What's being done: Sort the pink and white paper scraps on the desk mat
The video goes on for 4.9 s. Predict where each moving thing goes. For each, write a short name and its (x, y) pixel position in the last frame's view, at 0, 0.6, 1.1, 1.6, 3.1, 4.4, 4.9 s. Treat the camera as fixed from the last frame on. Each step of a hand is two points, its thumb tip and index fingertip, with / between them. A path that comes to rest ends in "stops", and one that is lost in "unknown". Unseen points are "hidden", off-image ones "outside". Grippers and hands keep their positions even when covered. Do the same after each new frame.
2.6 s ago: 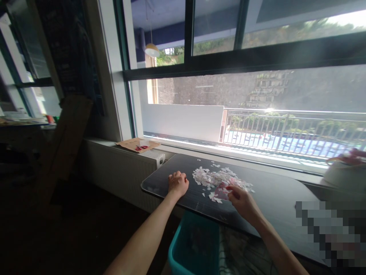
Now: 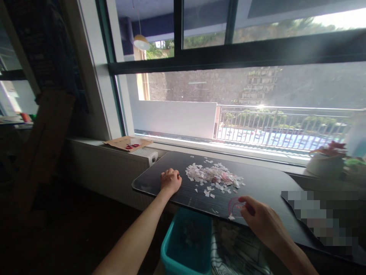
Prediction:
clear pink plastic protractor: (237, 209) (230, 194) (217, 198) (217, 199) (222, 187) (230, 197) (231, 196)
white paper scrap: (206, 193) (206, 193) (208, 204) (209, 206) hidden hidden hidden
right hand: (244, 207)/(238, 202) (237, 197)/(233, 192) (227, 197)/(222, 193) (226, 200)/(220, 196) (228, 193)/(225, 183) (237, 194)/(234, 187) (238, 195)/(234, 188)

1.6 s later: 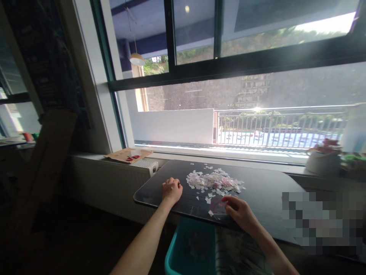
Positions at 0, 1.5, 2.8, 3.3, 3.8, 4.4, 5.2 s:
clear pink plastic protractor: (219, 205) (223, 193) (232, 202) (233, 202) (232, 206) (236, 214) (235, 211)
small bunch of white paper scraps: hidden hidden (221, 209) (221, 208) (223, 214) (228, 224) hidden
right hand: (227, 206)/(222, 202) (230, 198)/(226, 189) (238, 199)/(235, 192) (239, 200)/(235, 193) (239, 204)/(233, 196) (244, 206)/(237, 200) (242, 205)/(236, 198)

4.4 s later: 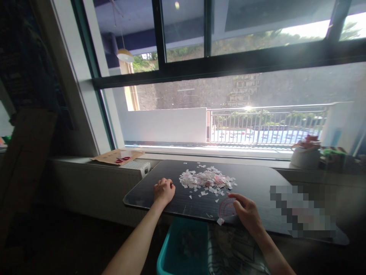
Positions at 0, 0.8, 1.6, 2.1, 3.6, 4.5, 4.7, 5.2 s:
clear pink plastic protractor: (228, 210) (227, 208) (208, 195) (202, 202) (228, 193) (227, 203) (227, 202) (233, 210)
right hand: (235, 203)/(228, 197) (234, 201)/(227, 195) (214, 197)/(211, 188) (212, 203)/(205, 194) (234, 194)/(231, 185) (235, 200)/(229, 193) (236, 200)/(230, 193) (239, 201)/(231, 197)

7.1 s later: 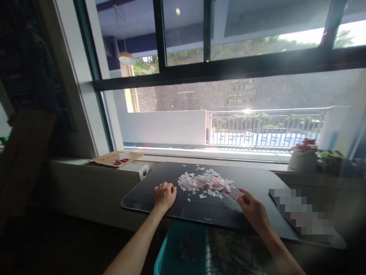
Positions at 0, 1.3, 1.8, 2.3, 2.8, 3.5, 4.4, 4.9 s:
clear pink plastic protractor: (233, 194) (230, 196) (228, 198) (228, 199) (228, 200) (226, 199) (226, 201) (227, 204)
small bunch of white paper scraps: hidden hidden (219, 204) (218, 204) (217, 205) (216, 204) (215, 205) (216, 213)
right hand: (240, 197)/(238, 189) (239, 199)/(235, 189) (237, 200)/(232, 192) (238, 201)/(233, 193) (237, 201)/(232, 193) (235, 201)/(231, 193) stops

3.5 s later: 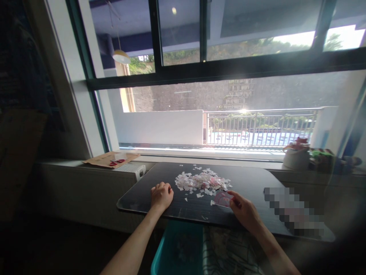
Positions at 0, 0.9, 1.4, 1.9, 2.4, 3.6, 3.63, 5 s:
clear pink plastic protractor: (223, 199) (222, 200) (224, 203) (223, 208) (223, 209) (213, 202) (211, 204) (223, 193)
small bunch of white paper scraps: (213, 203) (212, 205) (213, 213) (214, 216) (218, 221) hidden hidden hidden
right hand: (231, 200)/(227, 192) (230, 202)/(225, 194) (232, 201)/(227, 195) (232, 205)/(225, 199) (232, 205)/(225, 199) (221, 204)/(217, 196) (220, 205)/(215, 198) (230, 196)/(226, 188)

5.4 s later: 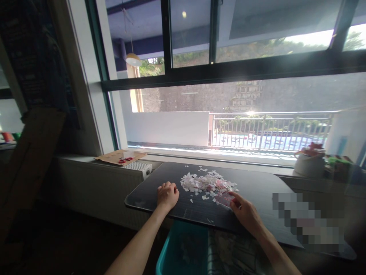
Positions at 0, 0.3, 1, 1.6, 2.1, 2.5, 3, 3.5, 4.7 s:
clear pink plastic protractor: (225, 199) (223, 201) (217, 206) (219, 207) (209, 215) (215, 210) (209, 215) (222, 195) (225, 211)
square white paper scrap: (214, 200) (211, 204) (206, 210) (202, 213) (197, 219) (196, 221) (196, 221) hidden hidden
right hand: (232, 201)/(228, 193) (230, 203)/(225, 194) (226, 208)/(222, 199) (228, 208)/(224, 201) (219, 214)/(213, 206) (224, 209)/(219, 201) (218, 216)/(212, 206) (227, 196)/(225, 189) (232, 208)/(226, 200)

